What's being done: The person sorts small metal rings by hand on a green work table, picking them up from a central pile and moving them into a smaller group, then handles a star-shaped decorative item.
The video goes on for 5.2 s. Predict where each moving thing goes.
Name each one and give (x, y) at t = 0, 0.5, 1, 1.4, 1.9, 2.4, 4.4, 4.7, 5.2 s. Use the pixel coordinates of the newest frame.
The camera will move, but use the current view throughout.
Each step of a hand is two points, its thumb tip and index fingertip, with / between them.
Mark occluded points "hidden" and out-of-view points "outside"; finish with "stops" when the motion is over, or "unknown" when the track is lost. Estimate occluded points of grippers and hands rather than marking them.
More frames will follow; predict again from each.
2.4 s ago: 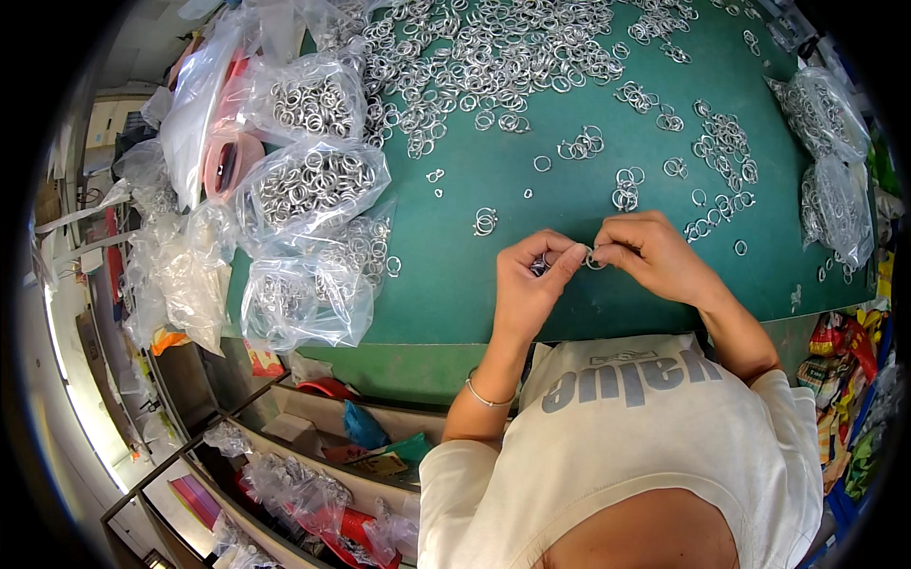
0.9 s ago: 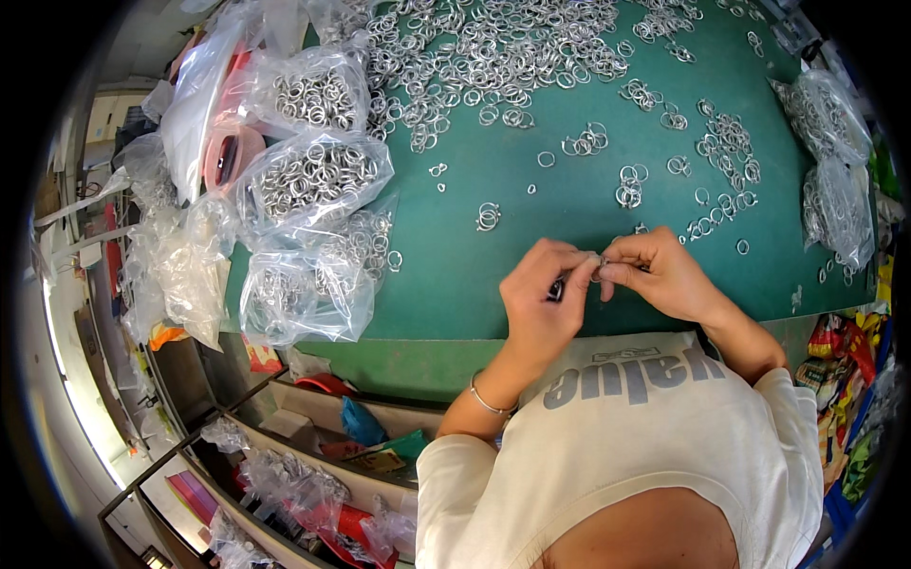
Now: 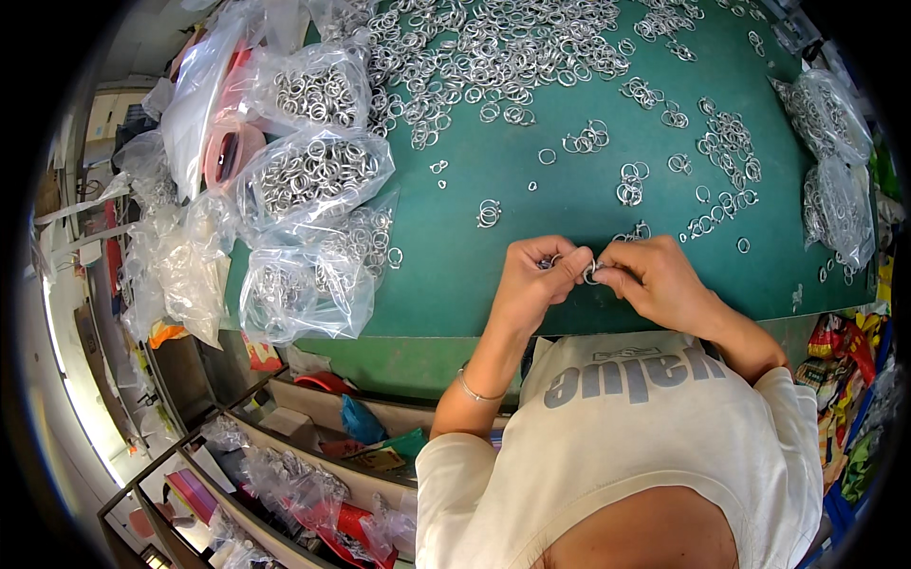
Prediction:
handful of silver rings: (547, 263) (543, 270) (540, 268) (538, 267) (532, 270) (535, 277) (528, 308) (507, 273) (504, 267)
small tangle of silver rings: (591, 272) (589, 268) (603, 277) (598, 214) (596, 211) (585, 225) hidden hidden hidden
cluster of interlocked silver rings: (488, 213) (488, 213) (488, 213) (488, 213) (488, 213) (488, 213) (507, 204) (535, 240) (533, 234)
plain silver ring: hidden hidden hidden (563, 224) (552, 198) stops
left hand: (585, 248)/(582, 269) (581, 248)/(579, 271) (543, 225)/(549, 250) (542, 224)/(564, 221) (535, 253)/(527, 211) (512, 250)/(533, 224) (520, 267)/(534, 247) (525, 250)/(523, 230) (527, 241)/(534, 234)
right hand: (599, 275)/(613, 276) (591, 276)/(603, 271) (599, 274)/(615, 268) (595, 219)/(588, 231) (598, 216)/(589, 216) (595, 220)/(580, 229) (519, 205)/(514, 199) (541, 231)/(531, 233) (562, 242)/(556, 235)

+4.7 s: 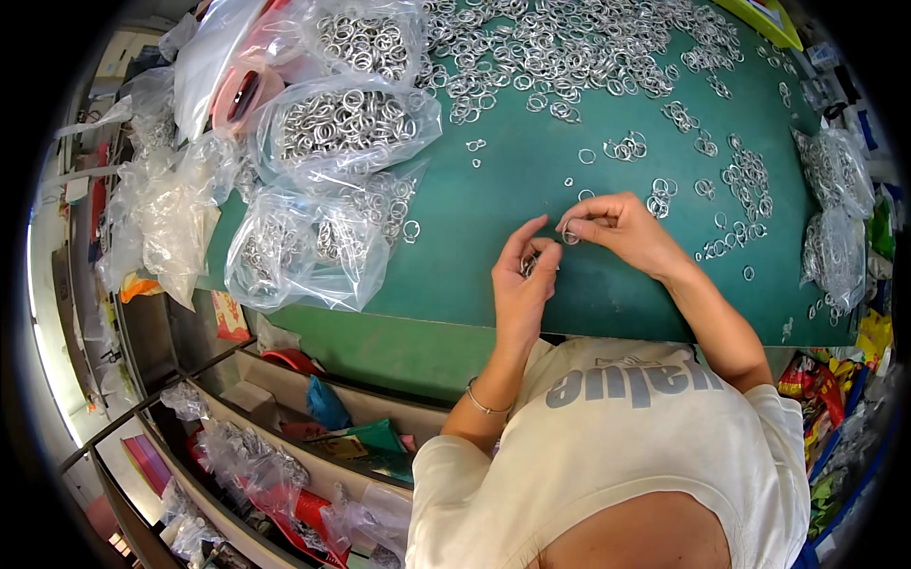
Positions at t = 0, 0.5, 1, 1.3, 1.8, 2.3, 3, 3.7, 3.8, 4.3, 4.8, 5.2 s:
handful of silver rings: (528, 265) (530, 257) (544, 290) (542, 280) (538, 269) (543, 274) (537, 267) (543, 273) (542, 273) (561, 275) (551, 268) (541, 268)
cluster of interlocked silver rings: (569, 233) (571, 227) (584, 240) (589, 245) (593, 246) (596, 249) (586, 243) (596, 242) (598, 245) (600, 239) (597, 241) (592, 238)
left hand: (552, 244)/(550, 224) (558, 234)/(564, 229) (558, 238)/(574, 239) (581, 262)/(574, 247) (573, 252)/(571, 248) (577, 253)/(578, 244) (572, 246)/(575, 244) (574, 249)/(572, 243) (571, 248)/(569, 243) (596, 255)/(588, 243) (584, 250)/(587, 243) (572, 242)/(574, 229)
right hand: (572, 227)/(560, 228) (591, 241)/(586, 234) (596, 239)/(589, 228) (597, 239)/(591, 233) (600, 248)/(605, 244) (605, 239)/(599, 244) (599, 254)/(591, 243) (606, 237)/(605, 245) (605, 235)/(606, 248) (605, 239)/(601, 245) (608, 241)/(612, 244) (607, 243)/(611, 239)

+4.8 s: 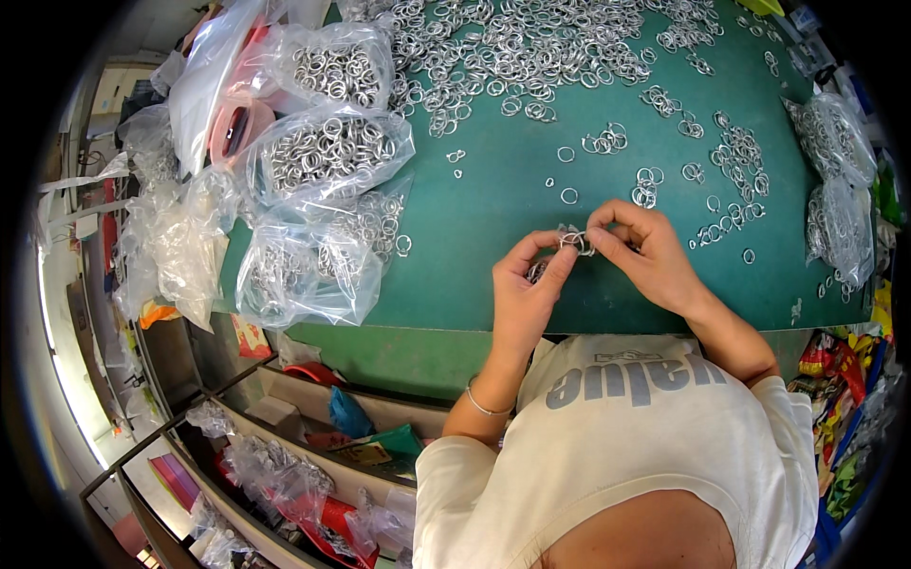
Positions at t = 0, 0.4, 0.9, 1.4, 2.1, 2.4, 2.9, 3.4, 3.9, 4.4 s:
cluster of interlocked silver rings: (575, 240) (571, 238) (575, 245) (582, 246) (583, 253) (584, 251) (591, 259) (587, 265) (593, 263) (595, 264)
left hand: (568, 250)/(571, 242) (556, 242)/(557, 229) (559, 242)/(566, 225) (579, 257)/(573, 244) (563, 250)/(566, 240) (567, 247)/(569, 241) (577, 255)/(575, 259) (570, 252)/(576, 272) stops
right hand: (591, 239)/(595, 241) (590, 241)/(595, 236) (584, 252)/(577, 245) (589, 237)/(587, 242) (588, 243)/(587, 257) (592, 247)/(593, 247) (597, 257)/(599, 252) (599, 266)/(595, 253) (599, 258)/(599, 253) (596, 272)/(601, 261)

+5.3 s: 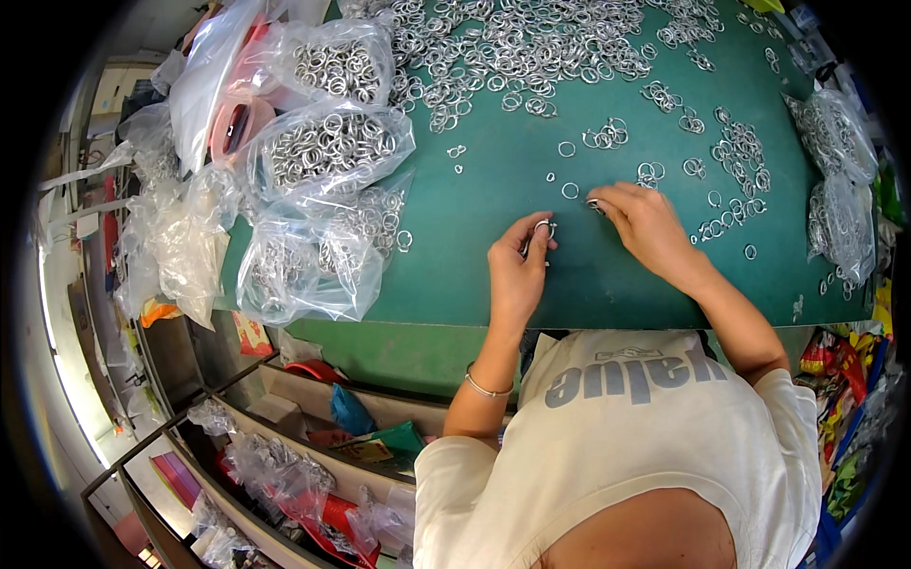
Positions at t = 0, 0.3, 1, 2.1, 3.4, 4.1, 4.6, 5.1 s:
handful of silver rings: (525, 250) (531, 248) (563, 269) (541, 259) (527, 257) (522, 264) (517, 262) (531, 269)
cluster of interlocked silver rings: (595, 205) (602, 218) (596, 228) (588, 244) hidden hidden hidden hidden
silver ring with small knob: (545, 228) (548, 220) (526, 200) stops
left hand: (545, 226)/(549, 214) (550, 229)/(549, 209) (598, 249)/(599, 245) (571, 232)/(575, 239) (549, 230)/(556, 223) (499, 225)/(536, 217) (493, 227)/(515, 203) (506, 234)/(540, 212)
right hand: (606, 200)/(596, 195) (606, 209)/(598, 218) (601, 213)/(602, 231) (599, 237)/(599, 249) (598, 225)/(582, 226) (610, 210)/(579, 213) (631, 203)/(622, 219) (603, 243)/(570, 214)

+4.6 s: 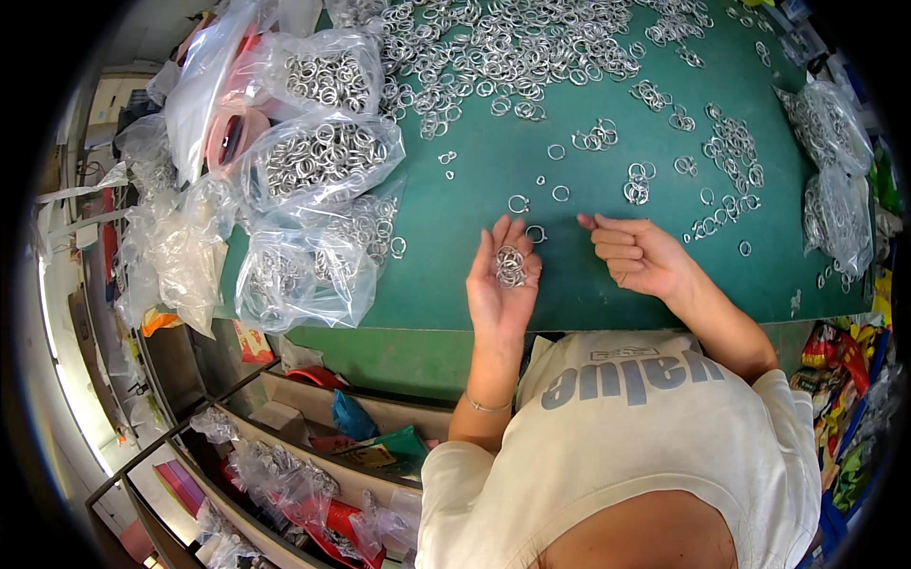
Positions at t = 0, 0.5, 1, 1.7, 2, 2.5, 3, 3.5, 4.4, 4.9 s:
handful of silver rings: (510, 266) (524, 272) (550, 272) (544, 270) (544, 270) (553, 274) (510, 273) (512, 260) (514, 237) hidden
silver ring with small knob: (518, 203) (518, 203) (518, 203) (518, 203) (518, 203) (518, 203) (518, 203) (518, 203) (534, 217) (536, 222)
left hand: (485, 231)/(507, 208) (498, 238)/(532, 215) (516, 230)/(563, 212) (511, 234)/(554, 215) (512, 234)/(555, 214) (544, 245)/(561, 214) (526, 261)/(533, 244) (520, 220)/(503, 201) (534, 215)/(544, 206) (530, 221)/(539, 213)
right hand: (622, 203)/(613, 220) (594, 244)/(560, 216) (601, 266)/(545, 233) (606, 226)/(580, 196) (600, 229)/(577, 199) (591, 246)/(579, 226) (595, 221)/(582, 211) (552, 241)/(554, 220) (607, 180)/(600, 192) (571, 189)/(574, 180)

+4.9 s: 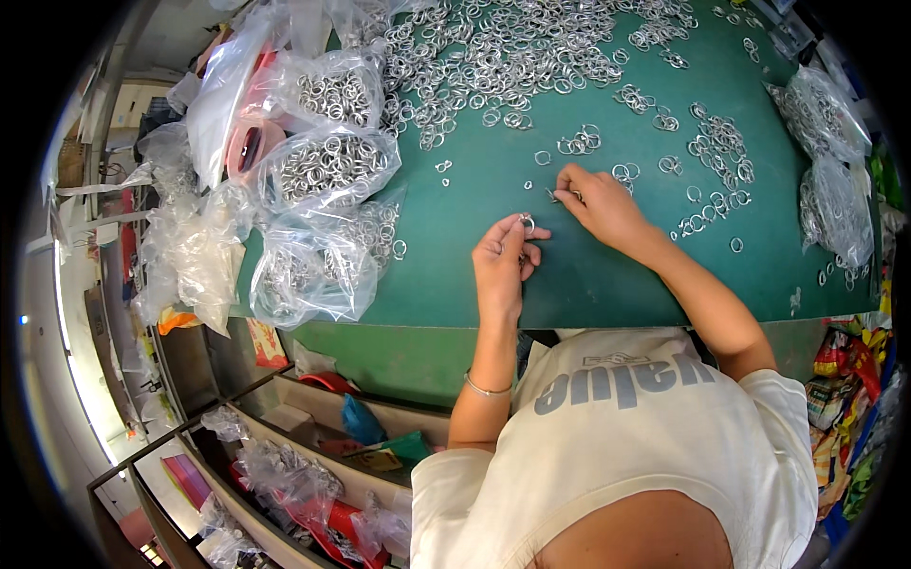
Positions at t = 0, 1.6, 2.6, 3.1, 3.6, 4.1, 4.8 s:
handful of silver rings: hidden (507, 238) (543, 265) (547, 263) (551, 261) (565, 272) (549, 272)
silver ring with small knob: (525, 223) (526, 209) (560, 231) (592, 236) (578, 235) (580, 247) (564, 233)
left hand: (520, 223)/(529, 215) (523, 214)/(530, 212) (563, 242)/(567, 238) (594, 250)/(592, 238) (563, 235)/(578, 234) (570, 251)/(582, 242) (551, 237)/(565, 239)
right hand: (560, 192)/(562, 184) (564, 182)/(566, 175) (592, 193)/(578, 197) (608, 209)/(595, 218) (625, 221)/(609, 237) (640, 219)/(637, 260) (659, 228)/(659, 249)

